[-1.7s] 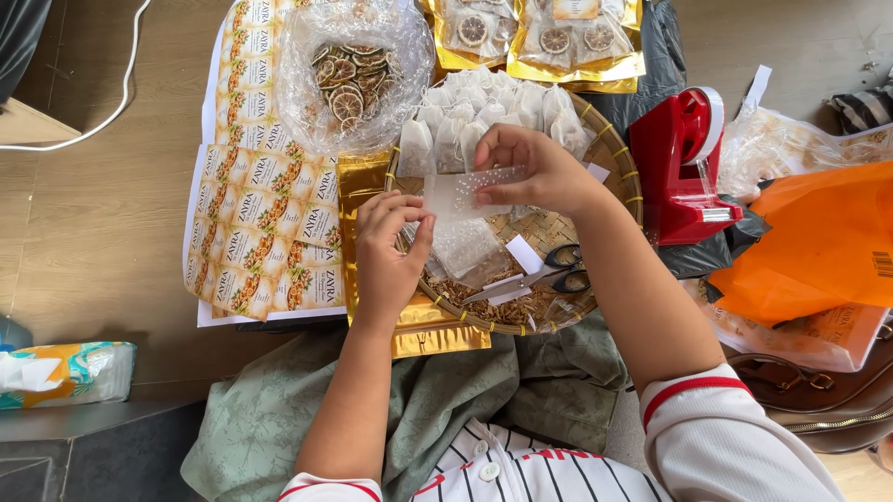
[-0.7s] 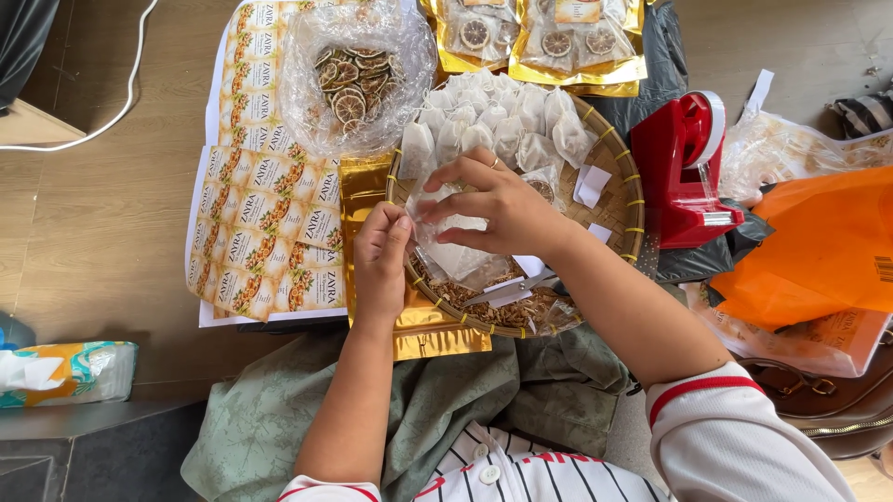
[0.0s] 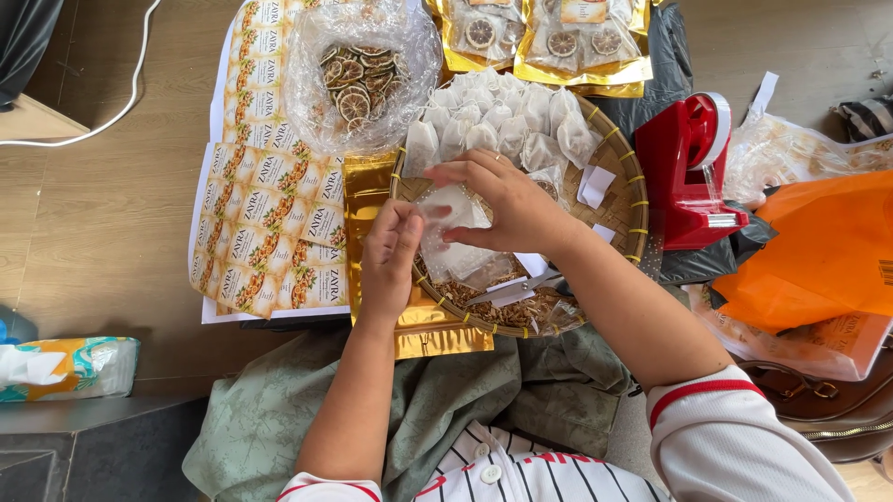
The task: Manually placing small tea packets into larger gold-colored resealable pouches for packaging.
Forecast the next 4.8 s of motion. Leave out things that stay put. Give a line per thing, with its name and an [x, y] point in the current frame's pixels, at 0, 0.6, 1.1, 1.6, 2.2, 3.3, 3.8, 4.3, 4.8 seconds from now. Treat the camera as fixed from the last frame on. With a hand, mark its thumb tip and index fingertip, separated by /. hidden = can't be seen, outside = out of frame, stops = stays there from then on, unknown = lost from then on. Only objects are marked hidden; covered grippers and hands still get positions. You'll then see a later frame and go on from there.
small clear dotted plastic sachet: [444, 216] [440, 213] [440, 212] [438, 220] [448, 199] [447, 201] [447, 208] [442, 215] [446, 196]
left hand: [417, 220]/[425, 227] [436, 226]/[428, 198] [439, 226]/[428, 197] [441, 225]/[438, 196] [474, 235]/[441, 192] [463, 228]/[433, 181] [470, 238]/[435, 185] [461, 229]/[442, 194] [444, 222]/[425, 191]
right hand: [437, 234]/[429, 180] [457, 216]/[456, 206] [455, 219]/[457, 213] [450, 224]/[454, 223] [463, 202]/[458, 195] [465, 187]/[453, 183] [454, 191]/[450, 182] [461, 195]/[457, 190] [492, 139]/[473, 155]

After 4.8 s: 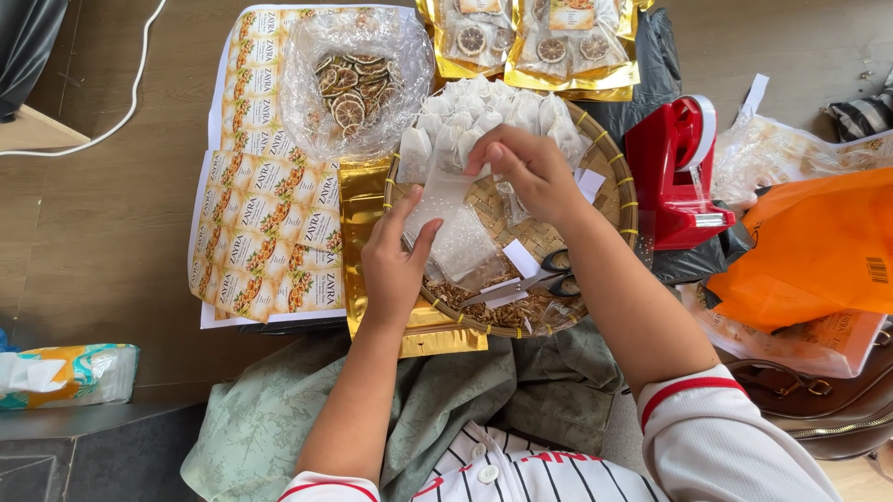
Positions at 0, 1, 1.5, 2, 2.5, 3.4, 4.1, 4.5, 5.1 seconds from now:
small clear dotted plastic sachet: [440, 198] [448, 201] [468, 214] [464, 214] [458, 209] [461, 221] [470, 224] stops
white tea bag: [568, 141] [567, 137] [532, 159] [511, 184] [508, 187] [500, 204] [486, 218] [480, 216] [469, 231]
left hand: [438, 224]/[419, 194] [461, 227]/[440, 195] [472, 227]/[453, 192] [478, 231]/[457, 192] [472, 228]/[440, 183] [477, 241]/[448, 190] [485, 244]/[461, 209] [478, 241]/[456, 216] [478, 245]/[459, 216]
right hand: [483, 143]/[465, 158] [576, 156]/[573, 97] [519, 162]/[535, 151] [510, 185]/[519, 179] [514, 190]/[518, 180] [511, 211]/[511, 198] [505, 207]/[495, 200] [512, 191]/[498, 194] [498, 233]/[494, 232]

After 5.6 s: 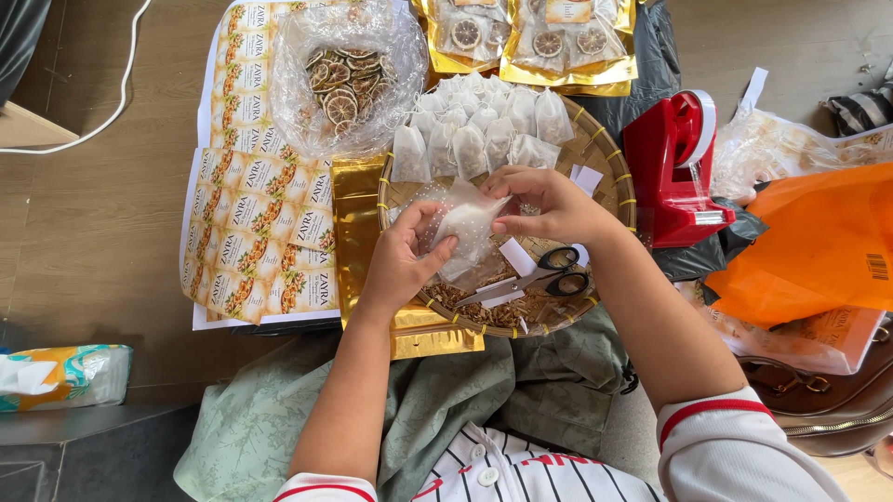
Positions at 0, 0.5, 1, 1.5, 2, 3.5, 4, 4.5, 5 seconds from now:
left hand: [456, 241]/[446, 213] [458, 246]/[449, 212] [464, 253]/[448, 211] stops
right hand: [489, 229]/[486, 212] [488, 232]/[483, 211] [485, 228]/[483, 210] [485, 234]/[484, 217] [486, 239]/[482, 221] [524, 226]/[472, 183] [519, 221]/[481, 186] [508, 222]/[471, 193] [513, 226]/[485, 234]

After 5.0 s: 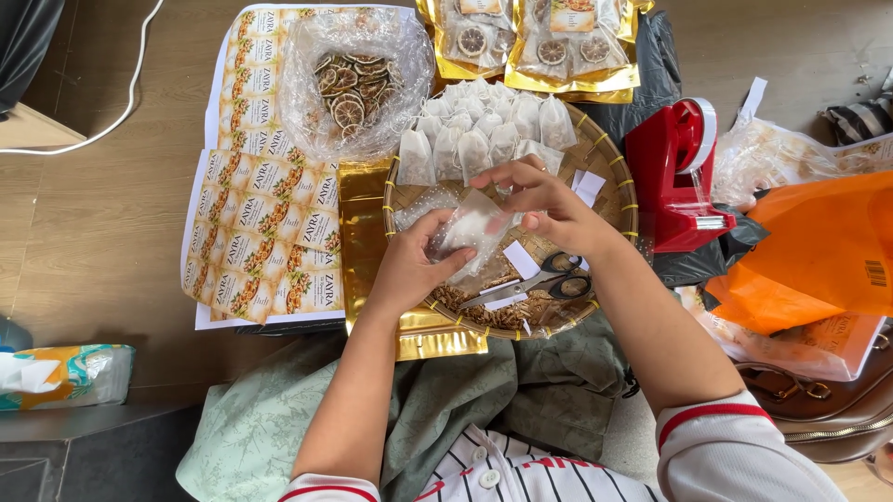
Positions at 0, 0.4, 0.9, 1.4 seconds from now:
right hand: [519, 224]/[490, 233] [516, 225]/[532, 241] [489, 240]/[495, 246] [499, 219]/[492, 221]

